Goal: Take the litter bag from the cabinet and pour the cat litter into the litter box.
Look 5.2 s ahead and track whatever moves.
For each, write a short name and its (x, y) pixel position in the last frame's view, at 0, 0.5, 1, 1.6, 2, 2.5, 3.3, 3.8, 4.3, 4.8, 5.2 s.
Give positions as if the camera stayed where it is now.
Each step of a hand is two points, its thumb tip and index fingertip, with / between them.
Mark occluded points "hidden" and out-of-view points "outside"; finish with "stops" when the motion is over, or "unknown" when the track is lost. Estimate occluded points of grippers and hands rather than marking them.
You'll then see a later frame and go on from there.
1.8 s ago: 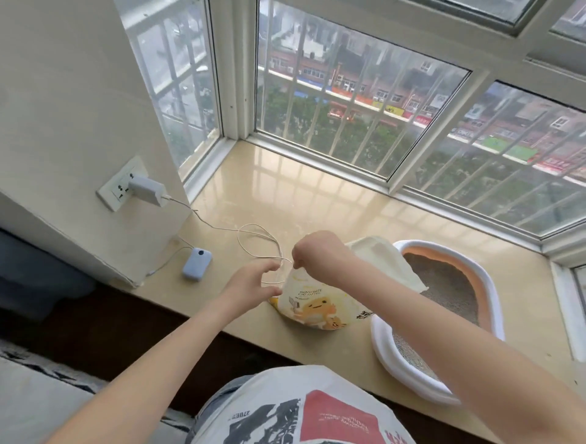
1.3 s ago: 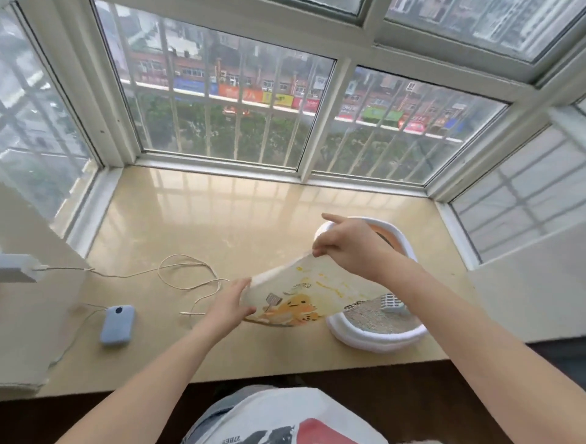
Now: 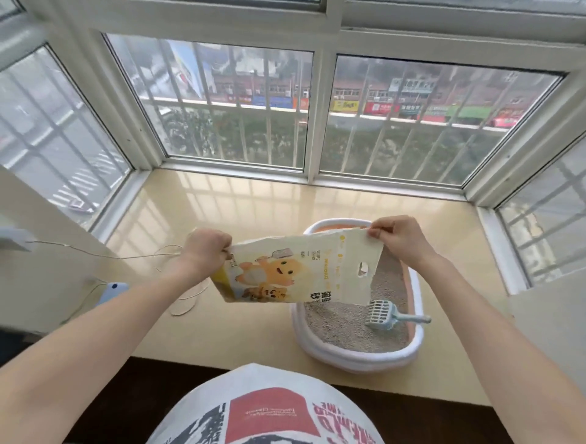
yellow and white cat litter bag: (298, 268) (291, 279) (294, 275) (291, 276) (302, 276) (307, 269) (299, 261) (291, 270) (283, 273) (281, 289) (286, 282)
left hand: (228, 250)/(222, 250) (234, 256)/(228, 257) (241, 241)/(251, 246) (261, 236)/(270, 243) (263, 241)/(270, 244) (270, 222)/(281, 228) (264, 215)/(273, 217) (227, 257)/(221, 252) (213, 274)/(205, 269) (284, 263)/(281, 268) (283, 263)/(275, 267)
right hand: (372, 234)/(369, 237) (324, 253)/(319, 259) (340, 257)/(335, 267) (286, 250)/(293, 258) (326, 260)/(323, 266) (339, 250)/(344, 262) (334, 242)/(327, 246) (331, 238)/(334, 244) (308, 239)/(313, 243) (294, 245)/(293, 254) (328, 261)/(330, 260)

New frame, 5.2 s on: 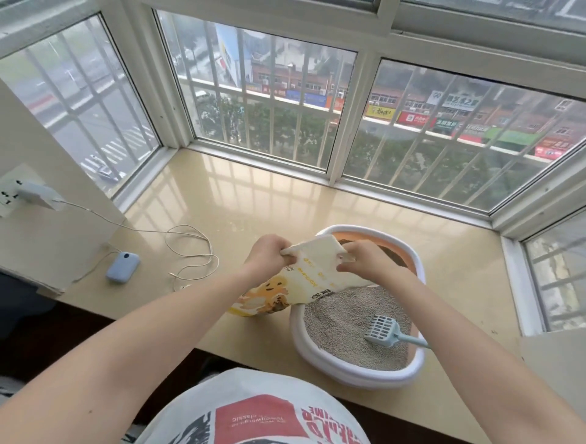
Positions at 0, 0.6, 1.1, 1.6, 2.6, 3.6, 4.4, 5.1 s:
yellow and white cat litter bag: (291, 282) (275, 271) (264, 272) (242, 264) (244, 273) (236, 262) stops
light blue litter scoop: (390, 333) (390, 333) (390, 333) (390, 333) (390, 333) (388, 331) (375, 275) (372, 312)
left hand: (292, 262)/(283, 265) (280, 234)/(273, 238) (264, 224)/(269, 231) (210, 213)/(208, 217) (240, 261)/(253, 227) (354, 316)/(355, 302) (324, 304)/(337, 302) (341, 301)/(350, 283)
right hand: (337, 268)/(340, 268) (327, 237)/(332, 237) (294, 251)/(293, 232) (290, 238)/(297, 240) (283, 250)/(283, 238) (411, 340)/(402, 326) (383, 289)/(381, 279) (381, 324)/(385, 309)

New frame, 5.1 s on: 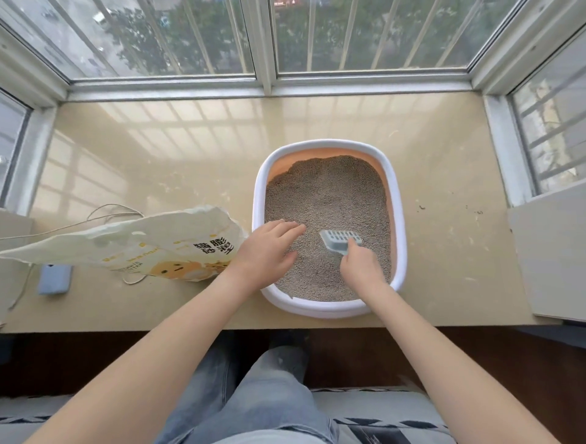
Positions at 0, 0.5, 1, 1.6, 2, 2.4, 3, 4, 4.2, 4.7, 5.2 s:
yellow and white cat litter bag: (156, 245) (156, 245) (156, 245) (156, 245) (156, 245) (156, 245) (156, 245) (140, 242) (136, 246) (142, 241) (147, 240)
light blue litter scoop: (341, 242) (339, 264) (317, 216) (308, 275) (314, 226) (319, 218) (62, 158) (99, 208) (53, 217) (63, 260) (91, 286)
left hand: (293, 251)/(301, 225) (282, 262)/(286, 242) (243, 224)/(261, 207) (216, 206)/(206, 215) (235, 214)/(241, 200) (226, 218)/(235, 205) (97, 217)/(105, 204) (90, 279)/(95, 273) (85, 298)/(94, 299) (90, 324)/(85, 330) (85, 319)/(81, 327)
right hand: (352, 254)/(354, 234) (339, 284)/(352, 261) (327, 231)/(330, 211) (320, 283)/(318, 263) (328, 240)/(327, 222) (326, 241)/(316, 241) (103, 219)/(114, 214) (130, 280)/(129, 249) (96, 266)/(107, 261) (109, 221)/(104, 225) (134, 217)/(124, 226)

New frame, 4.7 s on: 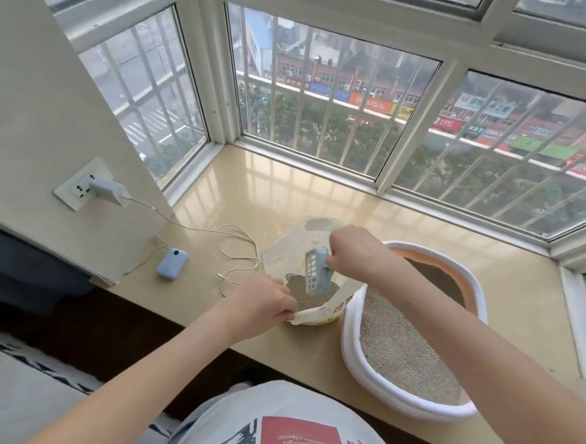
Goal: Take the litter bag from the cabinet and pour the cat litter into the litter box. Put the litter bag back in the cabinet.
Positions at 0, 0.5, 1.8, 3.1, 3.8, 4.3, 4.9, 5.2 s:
yellow and white cat litter bag: (304, 272) (307, 272) (309, 285) (303, 299) (303, 299) (306, 298) (327, 346) (394, 428)
light blue litter scoop: (319, 270) (302, 292) hidden hidden hidden hidden hidden hidden
left hand: (291, 319)/(287, 322) (289, 315)/(283, 319) (262, 246)/(256, 251) (284, 274)/(284, 278) (281, 312)/(293, 275) (250, 318)/(275, 301) (309, 289)/(332, 304) (403, 375)/(422, 386)
right hand: (336, 255)/(348, 258) (328, 255)/(329, 260) (374, 260)/(381, 265) (327, 285)/(338, 288) (306, 301)/(322, 287) (338, 336)/(329, 314) (387, 355)/(375, 342) outside

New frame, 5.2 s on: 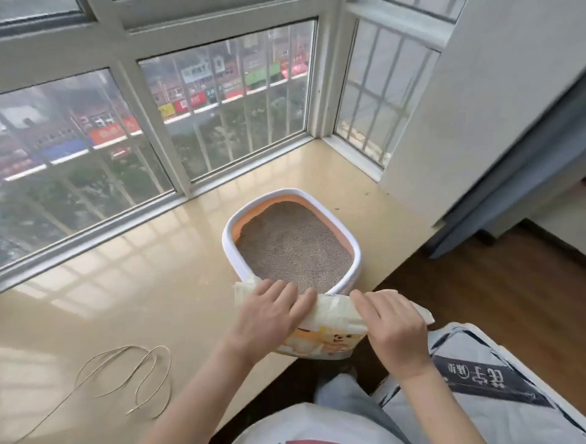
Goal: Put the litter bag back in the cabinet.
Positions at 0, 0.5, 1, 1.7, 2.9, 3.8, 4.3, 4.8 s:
yellow and white cat litter bag: (325, 324) (497, 283) (573, 246) outside outside hidden hidden hidden
left hand: (293, 295)/(306, 287) (457, 261)/(471, 258) (536, 219)/(560, 226) outside outside unknown
right hand: (368, 295)/(357, 293) (529, 288)/(515, 282) outside outside outside unknown

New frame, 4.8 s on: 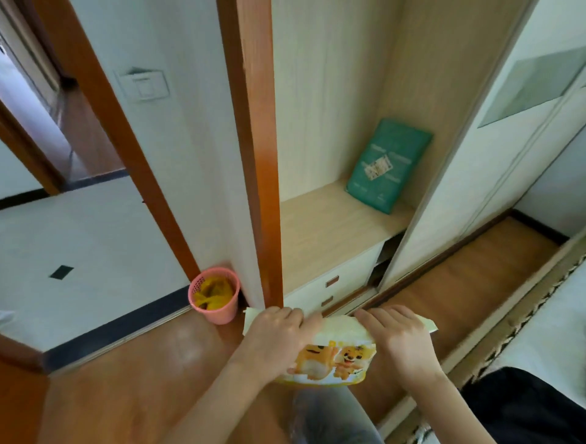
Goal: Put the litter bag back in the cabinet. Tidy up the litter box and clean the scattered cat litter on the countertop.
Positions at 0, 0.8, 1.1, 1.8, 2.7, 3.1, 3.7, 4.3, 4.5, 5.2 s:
yellow and white cat litter bag: (330, 348) (360, 208) (333, 202) (287, 210) (269, 204) (289, 189) (311, 183) hidden hidden hidden
left hand: (292, 330)/(310, 322) (326, 232)/(334, 214) (311, 232)/(310, 210) (287, 220)/(275, 213) (267, 221)/(251, 210) (278, 200)/(268, 198) (354, 265)/(341, 278) outside outside unknown
right hand: (368, 336)/(361, 316) (380, 188)/(361, 190) (351, 187)/(334, 185) (286, 189)/(280, 198) (258, 193)/(238, 189) (268, 181)/(261, 178) (344, 255)/(335, 265) outside outside unknown

